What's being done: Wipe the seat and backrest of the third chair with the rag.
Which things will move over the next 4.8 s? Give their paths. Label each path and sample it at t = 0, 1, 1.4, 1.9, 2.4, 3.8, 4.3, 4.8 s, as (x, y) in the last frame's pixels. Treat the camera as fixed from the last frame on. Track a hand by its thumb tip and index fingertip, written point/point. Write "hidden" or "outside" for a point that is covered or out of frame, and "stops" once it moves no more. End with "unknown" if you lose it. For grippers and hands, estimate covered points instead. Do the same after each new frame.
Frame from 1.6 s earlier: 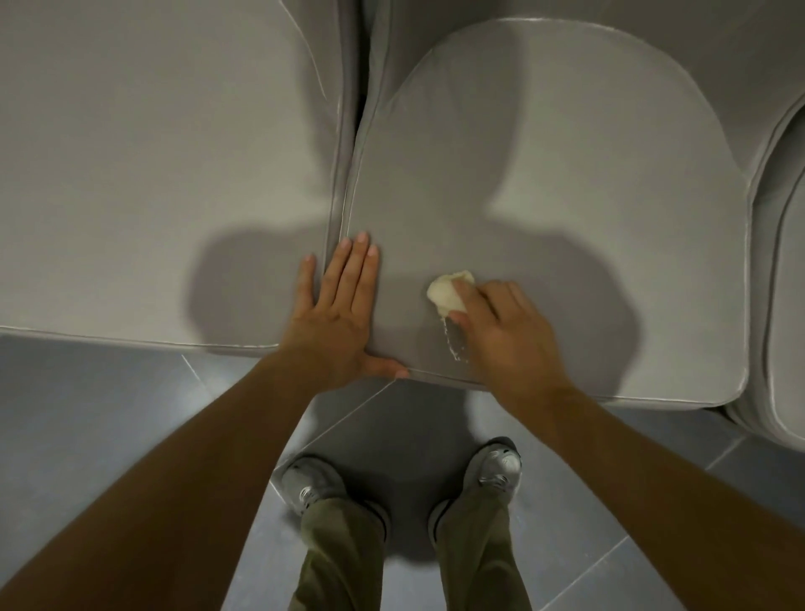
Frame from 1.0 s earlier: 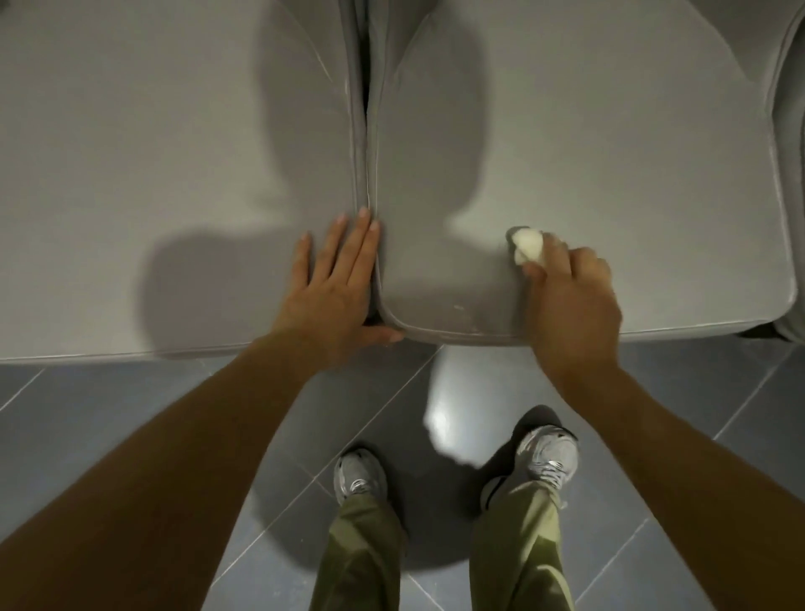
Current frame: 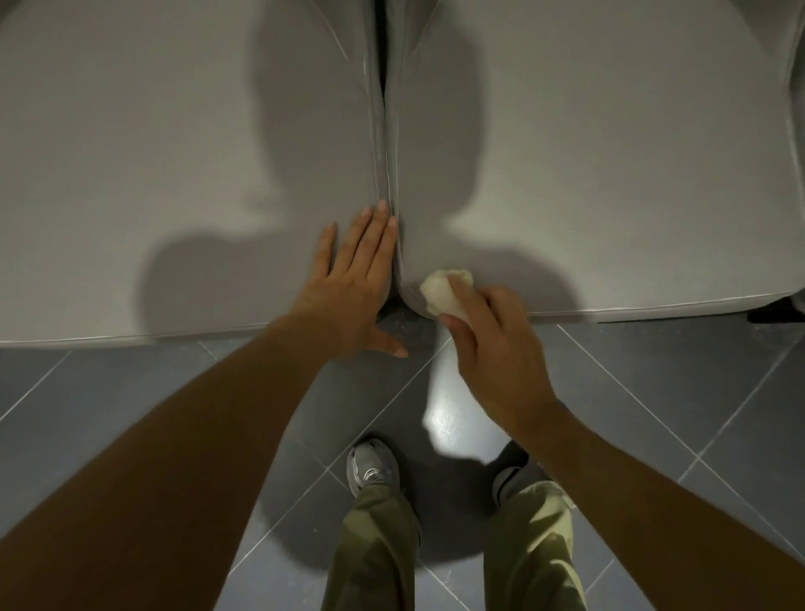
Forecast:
small cream rag: (444, 292) (595, 137) (618, 148) (654, 81) outside outside outside outside
left hand: (414, 350)/(387, 214) (498, 271)/(438, 148) (569, 242)/(521, 116) (609, 104)/(509, 27) (430, 10)/outside outside outside outside
right hand: (450, 310)/(457, 275) (604, 146)/(603, 124) (636, 142)/(616, 151) (672, 79)/(647, 84) outside outside outside outside

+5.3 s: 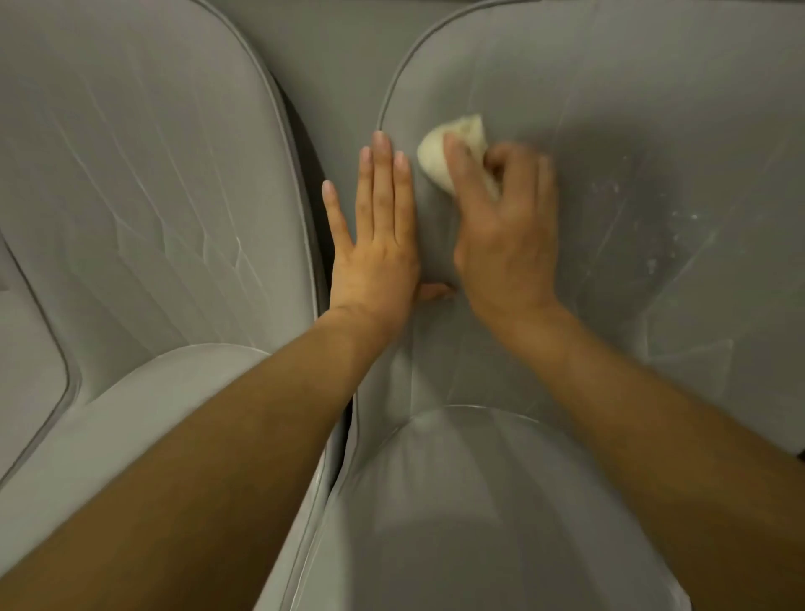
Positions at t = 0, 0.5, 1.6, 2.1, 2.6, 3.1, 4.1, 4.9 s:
small cream rag: (452, 154) (460, 117) (529, 166) (577, 70) (600, 20) (543, 186) (480, 311) (488, 327)
left hand: (459, 281)/(391, 150) (465, 252)/(403, 105) (491, 253)/(456, 101) (489, 266)/(466, 100) (491, 262)/(456, 129) (457, 311)/(457, 193) (429, 360)/(430, 291) (409, 392)/(420, 330)
right hand: (480, 181)/(459, 140) (493, 143)/(470, 102) (556, 186)/(543, 137) (576, 93)/(588, 54) (596, 47)/outside (547, 204)/(555, 167) (495, 318)/(489, 298) (490, 339)/(493, 318)

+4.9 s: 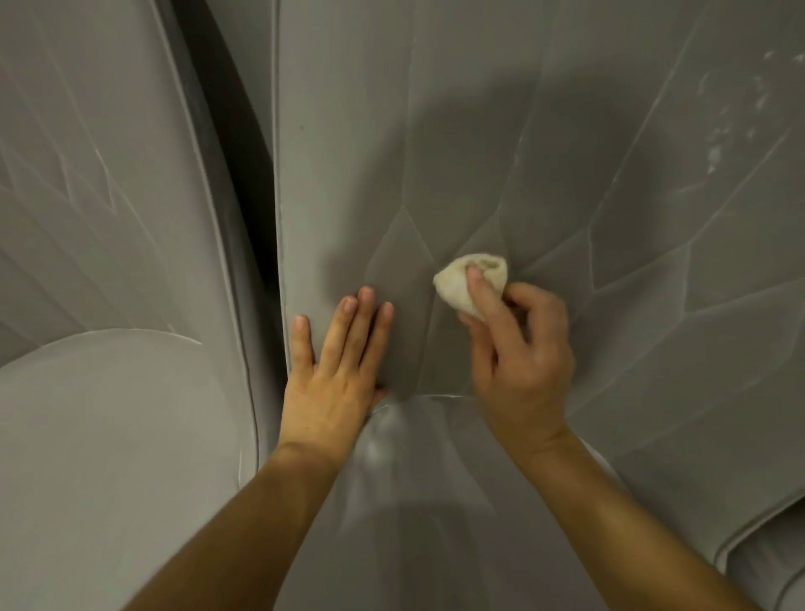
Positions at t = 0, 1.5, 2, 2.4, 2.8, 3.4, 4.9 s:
small cream rag: (469, 283) (427, 399) (487, 352) (532, 157) outside outside (596, 229)
left hand: (370, 382)/(378, 292) (376, 418)/(379, 347) (407, 354)/(403, 254) (443, 286)/(434, 115) (475, 243)/outside (522, 173)/outside (478, 337)/(487, 147)
right hand: (472, 301)/(476, 271) (433, 385)/(446, 369) (492, 335)/(507, 327) (521, 168)/(547, 131) outside outside (599, 242)/(607, 219)

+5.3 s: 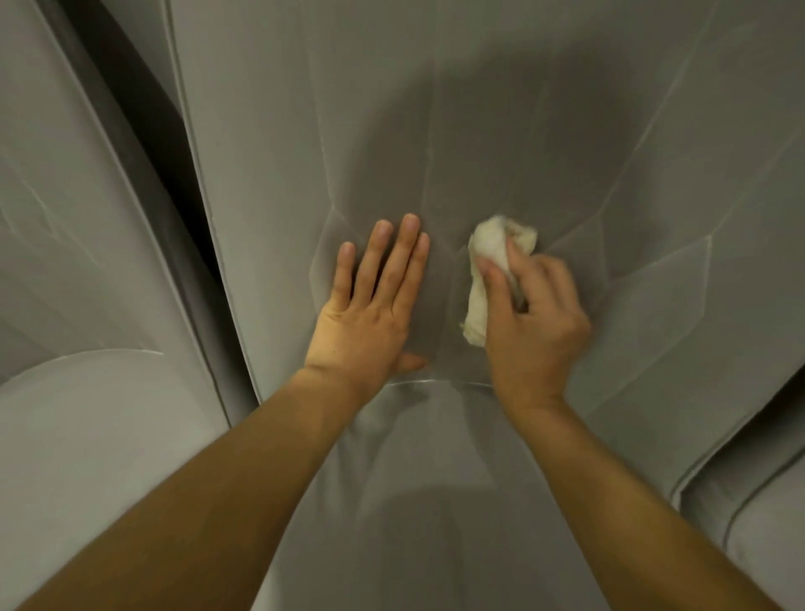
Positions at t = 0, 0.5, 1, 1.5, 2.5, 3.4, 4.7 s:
small cream rag: (494, 262) (466, 322) (436, 351) (538, 263) outside (678, 62) (511, 364)
left hand: (429, 353)/(401, 219) (413, 390)/(392, 285) (400, 403)/(397, 310) (411, 324)/(441, 225) (463, 218)/outside (610, 108)/outside (452, 364)/(471, 251)
right hand: (491, 255)/(504, 239) (461, 321)/(471, 307) (436, 351)/(441, 336) (532, 270)/(541, 249) outside (706, 73)/(709, 40) (524, 378)/(518, 356)

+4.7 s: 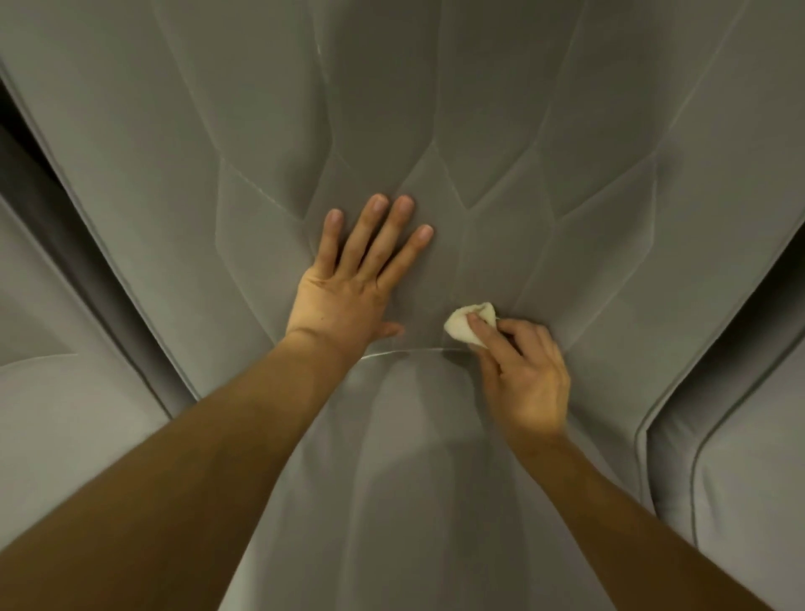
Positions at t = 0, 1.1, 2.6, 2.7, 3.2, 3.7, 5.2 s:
small cream rag: (469, 324) (507, 311) (714, 85) (656, 133) outside outside (633, 350)
left hand: (409, 331)/(407, 204) (445, 321)/(491, 185) (476, 248)/(532, 74) (488, 229)/(555, 19) (520, 147)/outside (605, 120)/outside (476, 319)/(578, 235)
right hand: (484, 337)/(476, 314) (537, 338)/(524, 298) (712, 113)/(751, 60) (656, 153)/(682, 111) outside outside (635, 379)/(638, 337)

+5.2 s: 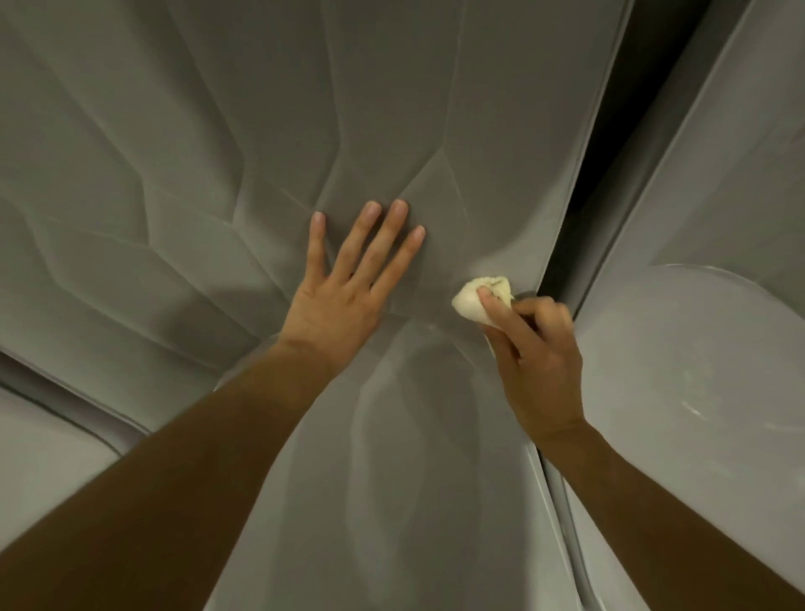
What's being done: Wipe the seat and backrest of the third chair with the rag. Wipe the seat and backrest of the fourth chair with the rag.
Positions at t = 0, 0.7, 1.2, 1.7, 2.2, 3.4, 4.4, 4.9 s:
small cream rag: (481, 301) (497, 427) (655, 453) (776, 418) (724, 378) (748, 473) (707, 362) (706, 288)
left hand: (359, 290)/(411, 215) (392, 389)/(420, 303) (444, 434)/(459, 351) (652, 462)/(631, 371) (689, 468)/(648, 363) (739, 539)/(699, 414) (713, 447)/(664, 336) (711, 430)/(639, 330)
right hand: (483, 324)/(483, 289) (496, 421)/(497, 407) (655, 427)/(653, 425) (779, 402)/(754, 389) (744, 383)/(726, 376) (764, 490)/(745, 462) (731, 367)/(706, 352) (716, 307)/(709, 293)

